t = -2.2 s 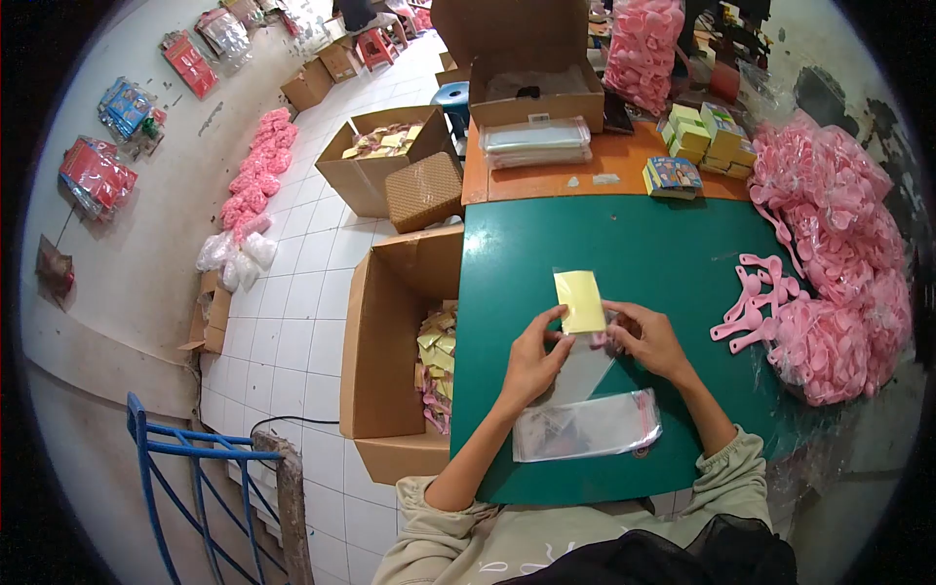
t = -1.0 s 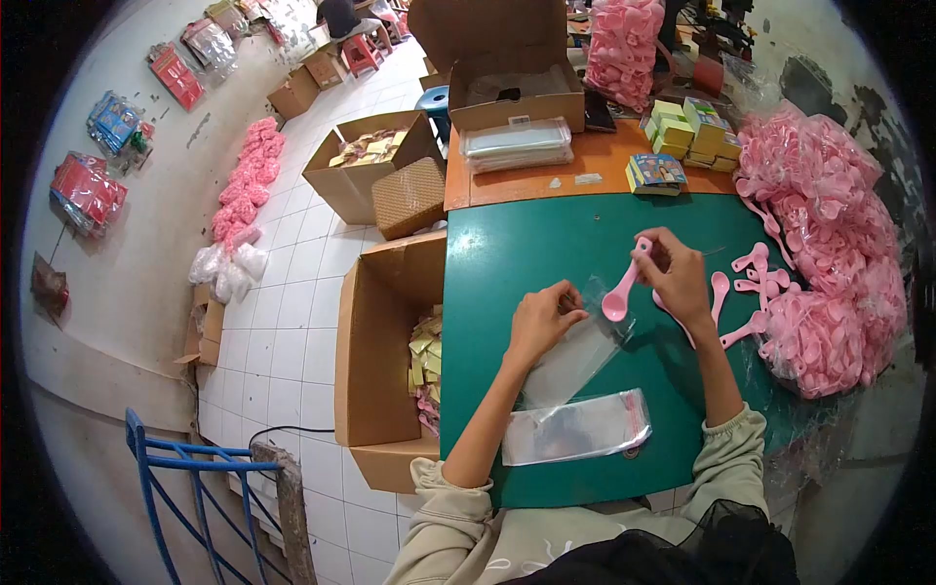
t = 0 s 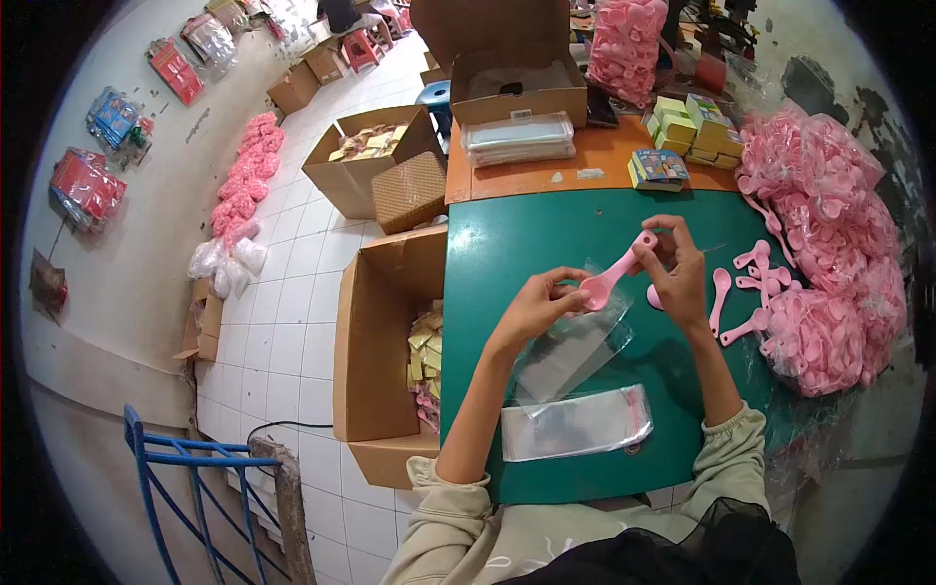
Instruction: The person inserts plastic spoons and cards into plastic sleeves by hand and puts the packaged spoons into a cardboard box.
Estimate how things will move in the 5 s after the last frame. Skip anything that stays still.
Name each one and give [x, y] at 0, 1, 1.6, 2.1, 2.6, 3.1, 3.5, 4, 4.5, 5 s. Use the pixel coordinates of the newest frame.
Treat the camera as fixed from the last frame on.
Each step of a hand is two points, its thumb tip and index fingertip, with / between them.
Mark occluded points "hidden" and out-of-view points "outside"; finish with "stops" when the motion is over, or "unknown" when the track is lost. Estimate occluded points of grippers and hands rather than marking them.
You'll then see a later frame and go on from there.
pink plastic spoon: [616, 272] [536, 323] [543, 332] [566, 355] [584, 317] [580, 310] [575, 313] [569, 316] [568, 320] [567, 325]
clear plastic sleeve: [565, 331] [538, 297] [549, 316] [582, 341] [597, 302] [575, 300] [559, 306] [551, 307] [545, 306] [542, 309]
picture card with yellow back: [661, 161] [662, 165] [624, 253] [613, 316] [594, 287] [568, 267] [560, 280] [557, 281] stops
left hand: [591, 292]/[593, 280] [552, 257]/[571, 271] [575, 274]/[585, 280] [611, 309]/[610, 283] [550, 304]/[552, 252] [545, 305]/[539, 283] [556, 351]/[545, 294] [547, 342]/[536, 299] [540, 330]/[539, 305] [547, 330]/[543, 298]
right hand: [637, 246]/[645, 229] [680, 160]/[693, 170] [653, 244]/[653, 228] [620, 326]/[624, 315] [626, 294]/[638, 292] [597, 309]/[594, 292] [571, 337]/[567, 328] [577, 323]/[567, 311] [557, 357]/[557, 343] [553, 365]/[553, 355]

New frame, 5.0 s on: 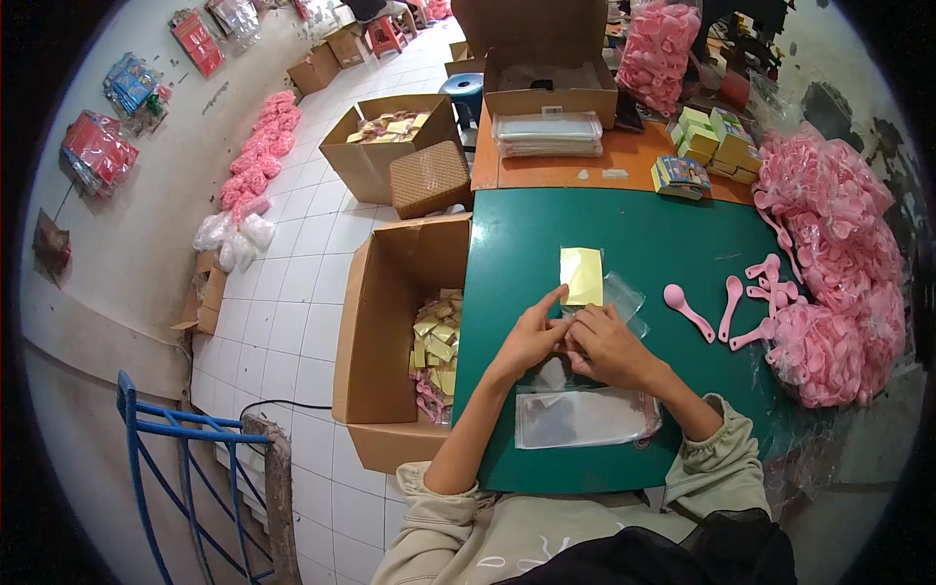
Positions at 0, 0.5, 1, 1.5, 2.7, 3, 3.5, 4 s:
pink plastic spoon: [687, 310] [687, 310] [687, 310] [687, 310] [677, 295] [669, 292] [664, 301] [660, 307]
clear plastic sleeve: [614, 307] [614, 307] [614, 307] [614, 307] [592, 320] [593, 321] [588, 333] [586, 319]
left hand: [568, 319]/[565, 289] [568, 320]/[585, 317] [572, 322]/[589, 315] [579, 322]/[570, 325] [603, 330]/[598, 307] [605, 337]/[604, 312] [606, 317]/[605, 296] [602, 289]/[595, 284]
right hand: [573, 353]/[575, 343] [868, 326]/[876, 314] [610, 324]/[616, 312] [608, 309]/[611, 313] [693, 314]/[691, 303] [694, 289]/[689, 272] [688, 284]/[693, 267] [681, 288]/[693, 280]

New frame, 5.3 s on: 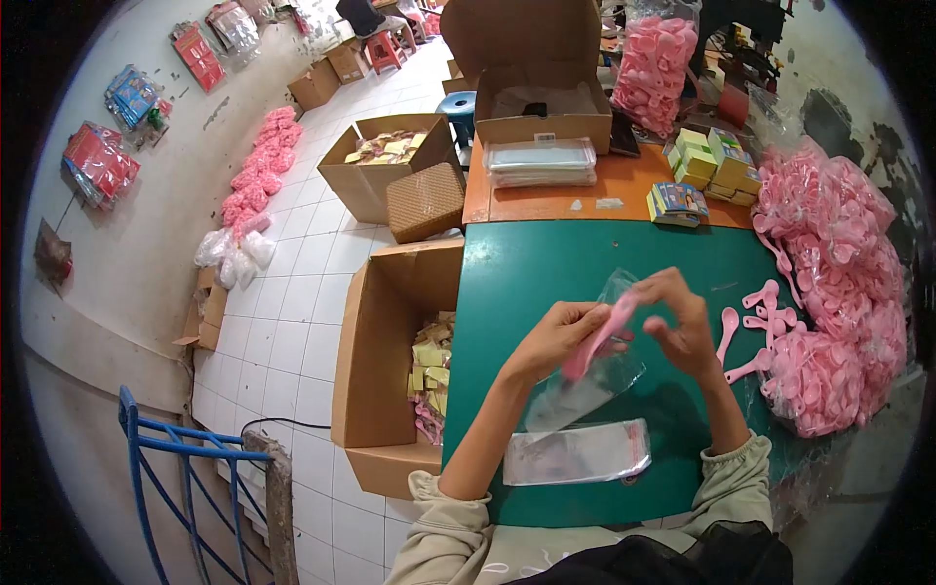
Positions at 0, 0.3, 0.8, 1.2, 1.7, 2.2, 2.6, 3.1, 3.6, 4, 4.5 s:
pink plastic spoon: [598, 338] [559, 345] [555, 353] [562, 369] [568, 390] [601, 395] hidden hidden hidden hidden [587, 396]
clear plastic sleeve: [592, 342] [570, 319] [572, 334] [581, 355] [581, 375] [615, 380] [601, 342] [584, 335] [581, 339] [574, 358] [577, 371]
picture card with yellow back: [680, 197] [680, 197] [657, 230] [651, 319] [609, 358] [615, 378] [597, 326] [585, 326] [581, 331] [573, 352] [574, 359]
left hand: [607, 307]/[626, 318] [581, 287]/[599, 294] [588, 301]/[603, 313] [606, 323]/[613, 339] [625, 357]/[612, 280] [575, 393]/[575, 318] [566, 369]/[555, 337] [535, 372]/[534, 344] [544, 374]/[546, 350] [555, 383]/[562, 355] [564, 393]/[574, 370]
right hand: [642, 321]/[640, 307] [698, 179]/[701, 184] [678, 228]/[674, 221] [676, 315]/[675, 293] [629, 370]/[633, 354] [649, 383]/[659, 382] [620, 367]/[620, 347] [566, 388]/[569, 374] [556, 397]/[563, 385] [554, 426]/[559, 417] [660, 436]/[667, 423]

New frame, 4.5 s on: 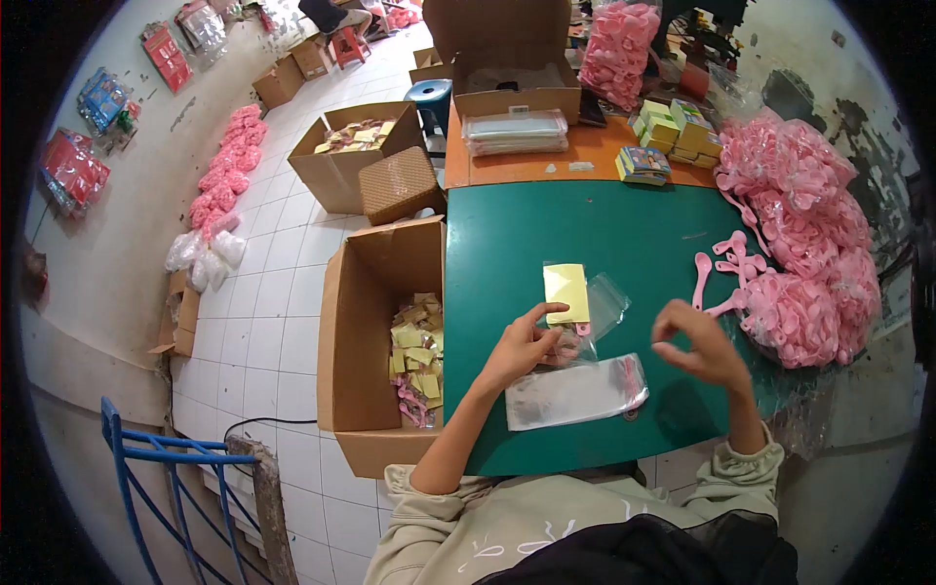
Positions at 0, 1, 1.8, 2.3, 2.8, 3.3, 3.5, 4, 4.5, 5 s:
pink plastic spoon: [582, 329] [576, 329] [594, 309] [590, 321] [591, 320] [425, 266] hidden hidden hidden hidden
pink plastic spoon: [701, 279] [701, 279] [701, 279] [701, 279] [701, 279] [704, 268] [675, 270] [649, 261] [642, 266] [646, 275]
clear plastic sleeve: [569, 307] [567, 304] [577, 292] [569, 295] [567, 295] [419, 263] [412, 301] hidden hidden hidden
clear plastic sleeve: [603, 307] [603, 307] [603, 307] [603, 307] [603, 307] [603, 307] [584, 307] [577, 306] [575, 299] [578, 311]
picture card with yellow back: [566, 292] [565, 289] [572, 280] [566, 289] [564, 290] [417, 260] [412, 300] hidden hidden hidden
left hand: [558, 331]/[565, 310] [555, 330]/[568, 315] [568, 333]/[562, 317] [562, 336]/[552, 331] [564, 335]/[556, 314] [475, 315]/[455, 289] [583, 306]/[570, 283] [585, 295]/[580, 288] [589, 280]/[589, 286] [600, 296]/[597, 287]
right hand: [658, 354]/[663, 341] [742, 311]/[744, 307] [603, 320]/[606, 312] [596, 313]/[599, 315] [597, 315]/[589, 292] [697, 288]/[708, 278] [680, 294]/[687, 281] [669, 267]/[670, 257] [676, 263]/[675, 260] [678, 266]/[689, 261]

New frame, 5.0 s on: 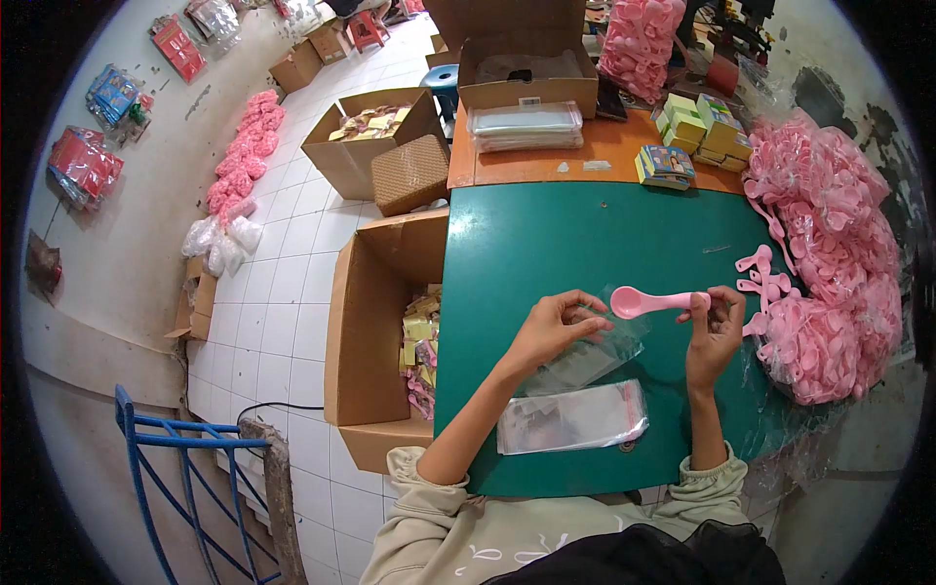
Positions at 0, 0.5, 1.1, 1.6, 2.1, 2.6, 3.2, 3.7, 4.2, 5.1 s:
pink plastic spoon: [657, 303] [639, 324] [572, 325] [560, 320] [570, 334] [573, 349] [587, 370] [591, 343] [583, 332] [581, 315]
clear plastic sleeve: [575, 342] [572, 350] [576, 305] [565, 303] [574, 321] [579, 352] [594, 354] [602, 334] [598, 322] [565, 300]
picture card with yellow back: hidden hidden [661, 147] [667, 155] [630, 299] [647, 341] [616, 352] [601, 330] [581, 315] [564, 284]
left hand: [604, 322]/[603, 310] [606, 332]/[608, 311] [565, 282]/[583, 293] [551, 281]/[570, 285] [566, 293]/[578, 301] [576, 308]/[588, 314] [599, 329]/[593, 309] [564, 329]/[562, 299] [551, 310]/[553, 294] [550, 334]/[529, 302]
right hand: [693, 295]/[706, 290] [667, 307]/[682, 297] [665, 239]/[624, 243] [690, 150]/[696, 160] [661, 294]/[657, 282] [677, 320]/[669, 301] [626, 350]/[631, 344] [627, 336]/[637, 335] [630, 342]/[618, 328] [569, 366]/[573, 351]

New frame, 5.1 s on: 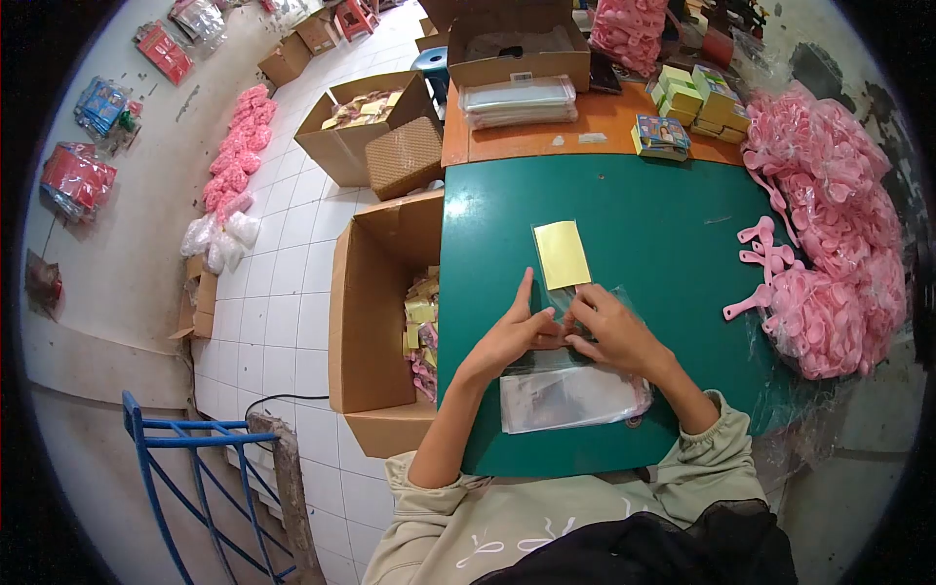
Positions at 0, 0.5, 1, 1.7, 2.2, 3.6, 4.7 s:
pink plastic spoon: [747, 303] [747, 303] [747, 303] [747, 303] [747, 303] [658, 227] [635, 227]
clear plastic sleeve: [604, 307] [604, 307] [604, 307] [604, 307] [604, 307] [588, 317] [587, 292]
left hand: [551, 308]/[528, 277] [560, 311]/[535, 268] [551, 310]/[567, 306] [560, 313]/[558, 300] [558, 302]/[550, 298] [600, 288]/[594, 275] [604, 258]/[601, 240]
right hand: [571, 341]/[575, 325] [564, 343]/[568, 334] [860, 294]/[862, 283] [598, 308]/[602, 295] [598, 282]/[603, 280] [672, 203]/[666, 190] [659, 201]/[659, 185]

